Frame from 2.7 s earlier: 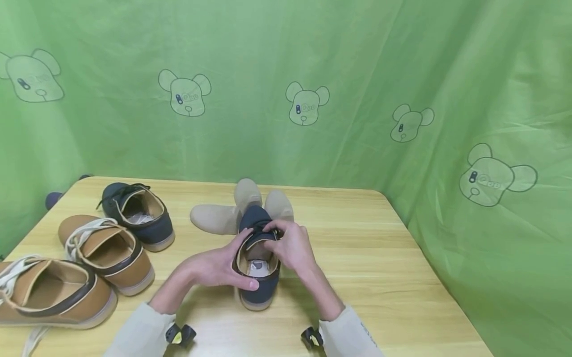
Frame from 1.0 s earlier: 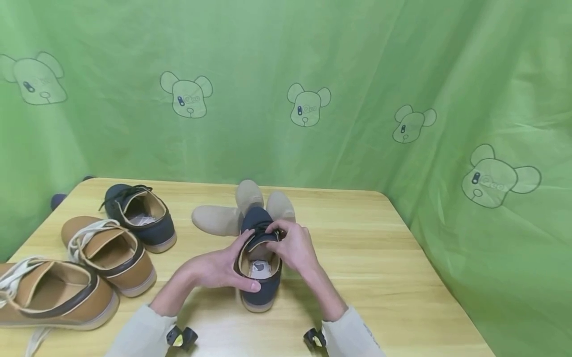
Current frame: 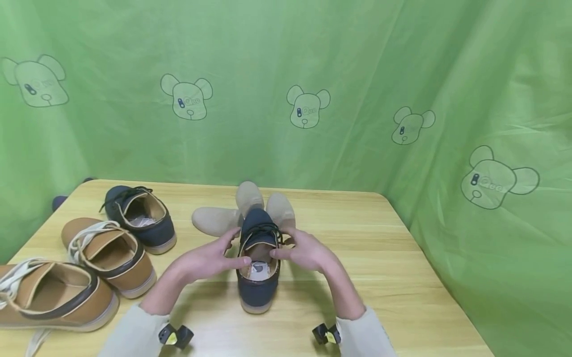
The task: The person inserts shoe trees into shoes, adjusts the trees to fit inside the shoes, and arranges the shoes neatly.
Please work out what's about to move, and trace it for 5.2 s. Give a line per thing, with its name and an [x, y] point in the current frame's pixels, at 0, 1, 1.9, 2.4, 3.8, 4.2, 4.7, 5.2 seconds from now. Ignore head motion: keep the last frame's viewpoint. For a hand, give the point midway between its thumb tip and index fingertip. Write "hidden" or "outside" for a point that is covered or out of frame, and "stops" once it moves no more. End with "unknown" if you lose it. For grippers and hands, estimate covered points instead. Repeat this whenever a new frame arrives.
navy lace-up shoe: [259, 261] [260, 261] [261, 263] [268, 250] [345, 230] [344, 235] [343, 236] [348, 232]
beige shoe tree: [259, 252] [259, 252] [262, 254] [268, 241] [347, 223] [346, 228] [345, 229] [351, 228]
left hand: [259, 239] [262, 250] [261, 249] [267, 235] [348, 218] [347, 224] [356, 243] [364, 239]
right hand: [287, 240] [288, 254] [290, 253] [295, 240] [369, 227] [368, 231] [375, 237] [378, 241]

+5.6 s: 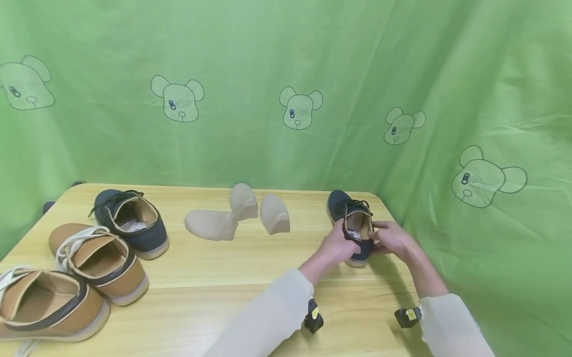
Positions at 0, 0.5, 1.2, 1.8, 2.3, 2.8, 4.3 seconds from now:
navy lace-up shoe: [352, 227] [363, 222] stops
left hand: [367, 235] [375, 231] [371, 234] [371, 237] [364, 234] [327, 228] [146, 187]
right hand: [382, 229] [392, 222] stops

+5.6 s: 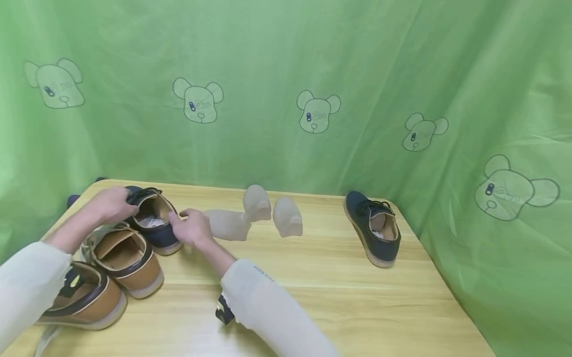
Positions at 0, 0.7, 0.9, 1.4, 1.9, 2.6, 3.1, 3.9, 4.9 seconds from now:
navy lace-up shoe: [155, 219] [169, 226] [172, 227] [173, 229] [173, 229] [174, 228] [178, 219] [220, 214] [267, 250]
left hand: [147, 207] [169, 208] [170, 210] [172, 224] [169, 223] [171, 210] [177, 202] [223, 189] [272, 222]
right hand: [192, 212] [202, 220] [205, 222] [202, 220] [201, 223] [201, 223] [209, 214] [247, 209] [294, 238]

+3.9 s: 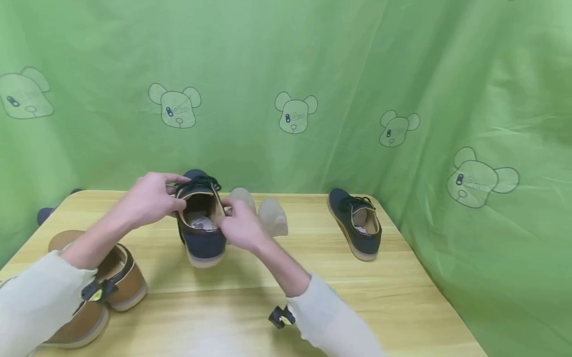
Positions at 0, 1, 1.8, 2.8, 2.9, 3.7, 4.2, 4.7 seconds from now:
navy lace-up shoe: [201, 218] [251, 251] [261, 263] [239, 269] stops
left hand: [204, 193] [255, 224] [265, 234] [245, 241] [244, 241] [246, 249] stops
right hand: [229, 211] [277, 238] [289, 246] [265, 254] [265, 255] [270, 253] [264, 245] [264, 244]

